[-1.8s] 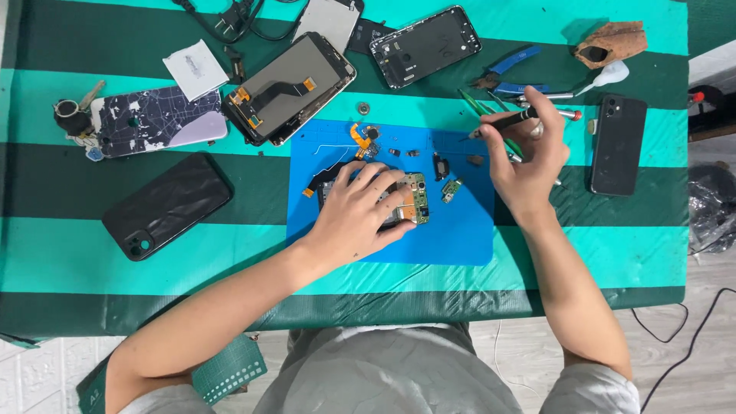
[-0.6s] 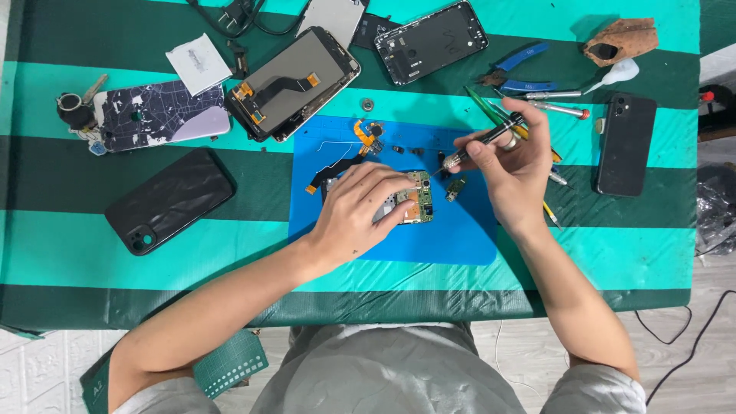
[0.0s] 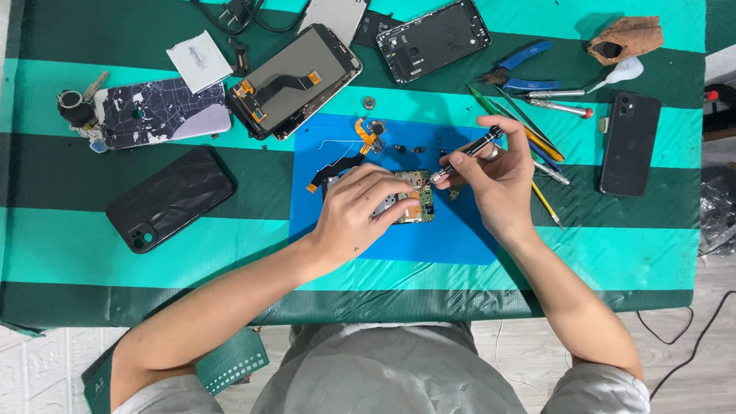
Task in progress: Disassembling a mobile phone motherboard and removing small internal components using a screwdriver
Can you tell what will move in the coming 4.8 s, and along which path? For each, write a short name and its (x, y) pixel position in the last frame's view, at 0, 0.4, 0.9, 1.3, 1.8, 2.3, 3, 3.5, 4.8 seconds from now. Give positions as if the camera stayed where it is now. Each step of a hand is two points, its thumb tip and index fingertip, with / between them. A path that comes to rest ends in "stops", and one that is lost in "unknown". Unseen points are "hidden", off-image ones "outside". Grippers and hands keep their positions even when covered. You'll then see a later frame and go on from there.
black precision screwdriver with silver collar: (462, 158) (462, 159) (460, 161) (461, 163) (460, 182) (454, 189) (450, 200) (445, 208) (477, 161)
left hand: (415, 197)/(415, 187) (416, 198)/(418, 186) (416, 199)/(419, 192) (415, 198)/(416, 200) (414, 199)/(409, 201) (411, 199)/(407, 203) (410, 197)/(405, 206) (412, 198)/(406, 208) (417, 215)/(416, 195)
right hand: (454, 156)/(479, 120) (454, 159)/(478, 119) (452, 165)/(475, 118) (450, 166)/(475, 120) (444, 187)/(481, 152) (441, 194)/(466, 168) (432, 202)/(454, 189) (427, 206)/(442, 198) (468, 156)/(502, 111)

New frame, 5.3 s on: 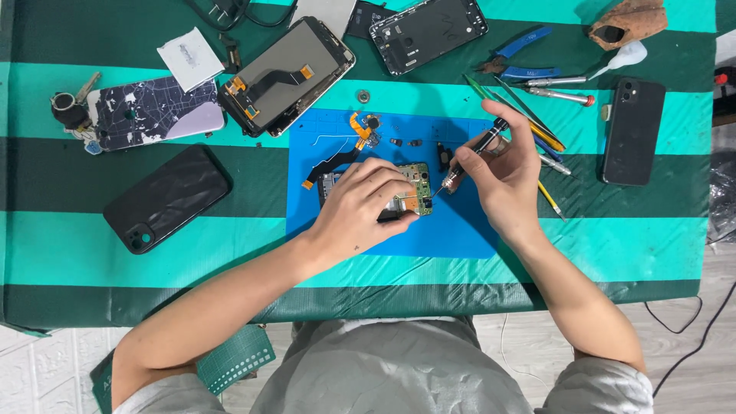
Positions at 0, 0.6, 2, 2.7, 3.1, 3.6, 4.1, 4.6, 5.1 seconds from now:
black precision screwdriver with silver collar: (470, 156) (461, 168) (469, 164) (492, 190) (468, 165) (449, 193) (448, 197) (447, 204) (445, 206)
left hand: (413, 211)/(410, 192) (416, 208)/(426, 211) (411, 198)/(414, 206) (406, 193)/(421, 178) (369, 165)/(377, 141) (384, 169)/(391, 152) (391, 176)/(402, 164) (398, 183)/(407, 172) (398, 185)/(407, 176)
right hand: (459, 150)/(485, 102) (451, 170)/(469, 109) (458, 168)/(482, 112) (469, 193)/(527, 159) (447, 173)/(481, 163) (422, 200)/(429, 179) (416, 190)/(417, 178) (411, 199)/(410, 175) (409, 200)/(406, 180)

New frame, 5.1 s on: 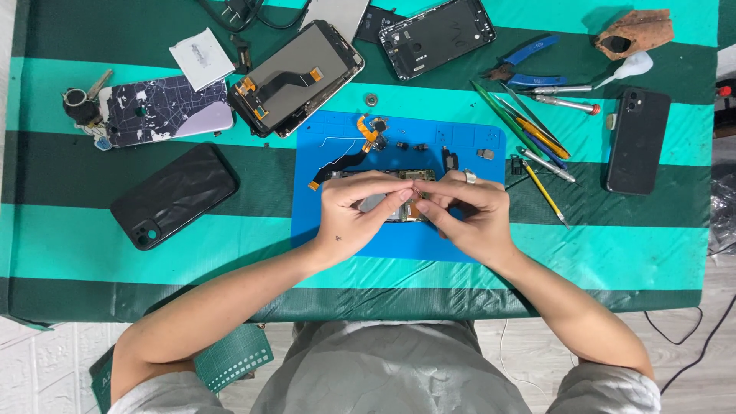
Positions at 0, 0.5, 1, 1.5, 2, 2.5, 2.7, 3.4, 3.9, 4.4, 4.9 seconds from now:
black precision screwdriver with silver collar: (453, 209) (453, 209) (483, 185) (488, 181) (481, 181) (479, 177) (479, 177) (484, 173) stops
left hand: (406, 187)/(416, 179) (406, 190)/(416, 181) (401, 179)/(410, 171) (373, 157)/(394, 152) (391, 165)/(392, 154) (395, 166)/(400, 159) (393, 170)/(406, 161) (399, 225)/(405, 197) (377, 229)/(393, 166) (375, 232)/(408, 158) (376, 191)/(407, 164)
right hand: (417, 203)/(414, 183) (419, 203)/(416, 185) (451, 182)/(451, 158) (454, 179)/(452, 160) (449, 185)/(450, 175) (460, 179)/(457, 165) (458, 182)/(460, 168) (463, 176)/(466, 164) (464, 175)/(467, 164) (469, 172)/(472, 153) (473, 170)/(476, 149)

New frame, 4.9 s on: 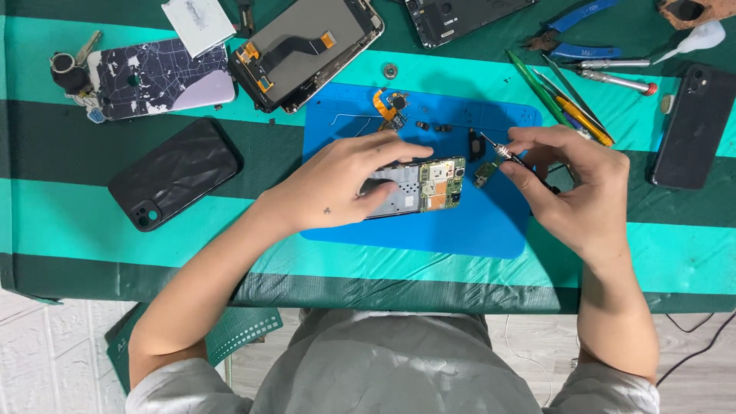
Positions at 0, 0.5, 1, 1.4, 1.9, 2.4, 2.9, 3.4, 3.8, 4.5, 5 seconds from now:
black precision screwdriver with silver collar: (520, 164) (548, 138) (549, 138) (548, 140) (547, 139) (537, 144) (543, 141) (548, 149) (546, 151) (533, 153) (539, 153)
opened phone frame with green motherboard: (400, 190) (408, 185) (408, 178) (404, 177) (417, 160) (421, 158) (423, 149) (427, 148) (428, 142) (427, 140) (442, 142)
left hand: (392, 182)/(429, 153) (405, 189)/(416, 204) (398, 184)/(410, 195) (392, 180)/(408, 191) (396, 146)/(402, 136) (379, 148)/(398, 120) (375, 151)/(397, 116) (372, 153)/(394, 114) (377, 159)/(394, 117) (376, 157)/(391, 112) (396, 157)/(401, 93)
right hand: (504, 161)/(510, 138) (539, 141)/(560, 118) (540, 141)/(563, 119) (538, 142)/(559, 119) (539, 142)/(559, 120) (531, 148)/(548, 123) (539, 144)/(551, 122) (545, 147)/(550, 118) (541, 150)/(542, 127) (530, 153)/(533, 132) (540, 152)/(541, 134)

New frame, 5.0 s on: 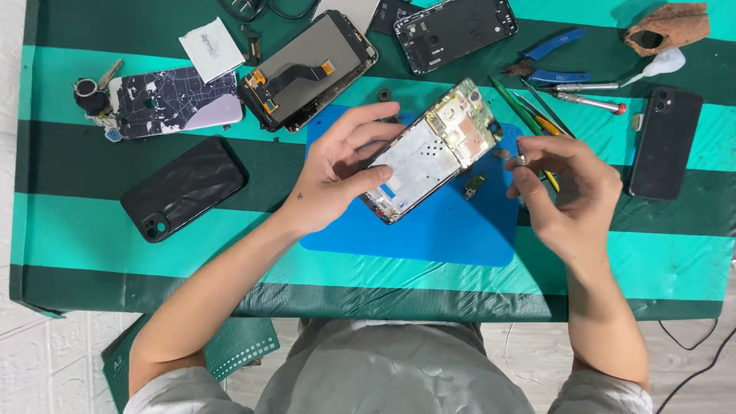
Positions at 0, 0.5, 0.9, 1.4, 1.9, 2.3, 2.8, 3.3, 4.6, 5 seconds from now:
black precision screwdriver with silver collar: (520, 164) (523, 163) (524, 163) (527, 165) (547, 166) (513, 163) (518, 160) (522, 158) (531, 154) (525, 156)
opened phone frame with green motherboard: (430, 153) (397, 210) (397, 210) (395, 210) (381, 137) (364, 118) (369, 142) (398, 167) (418, 140) (393, 90)
left hand: (391, 168)/(394, 111) (405, 178)/(415, 145) (312, 107)/(415, 117) (400, 245)/(419, 176) (366, 163)/(371, 86) (339, 125)/(376, 108) (367, 180)/(361, 66) (387, 201)/(382, 135) (382, 199)/(390, 107) (348, 118)/(382, 103)
right hand: (521, 163)/(520, 147) (524, 162)/(525, 147) (524, 161)/(526, 146) (527, 162)/(529, 146) (548, 156)/(556, 142) (507, 162)/(506, 146) (515, 161)/(512, 145) (517, 160)/(517, 142) (528, 152)/(527, 139) (521, 158)/(520, 141)

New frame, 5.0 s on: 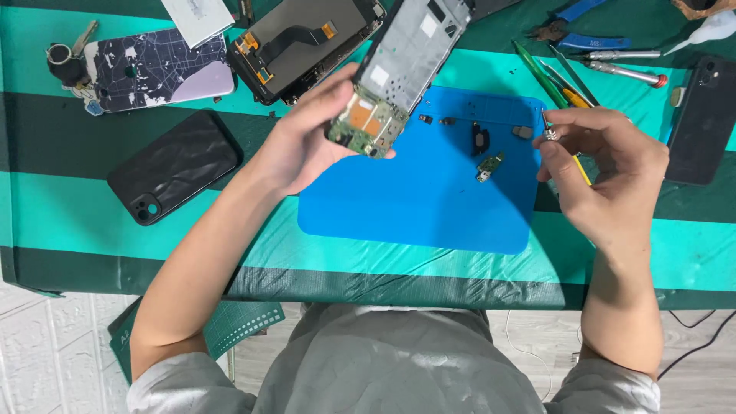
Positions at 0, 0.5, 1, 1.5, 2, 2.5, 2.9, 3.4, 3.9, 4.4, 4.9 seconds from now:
black precision screwdriver with silver collar: (552, 138) (551, 138) (543, 151) (492, 178) (496, 200) (537, 191) (551, 141) (494, 179) (485, 183) (482, 186) (480, 188)
opened phone frame with green motherboard: (405, 60) (409, 60) (397, 134) (394, 179) (376, 195) (385, 193) (388, 184) stops
left hand: (351, 94)/(391, 76) (379, 125)/(385, 70) (378, 106)/(367, 69) (391, 144)/(400, 107) (424, 213)/(432, 103) (416, 214)/(445, 128) (422, 204)/(435, 174) (426, 205)/(442, 187) (429, 203)/(434, 197) stops
right hand: (547, 141)/(547, 121) (544, 140)/(547, 121) (539, 147)/(537, 136) (483, 182)/(489, 164) (492, 185)/(479, 177) (493, 192)/(501, 154) (507, 149)/(506, 136) (463, 188)/(465, 183) (459, 194)/(461, 189) (459, 194)/(458, 191) (458, 198)/(456, 193)

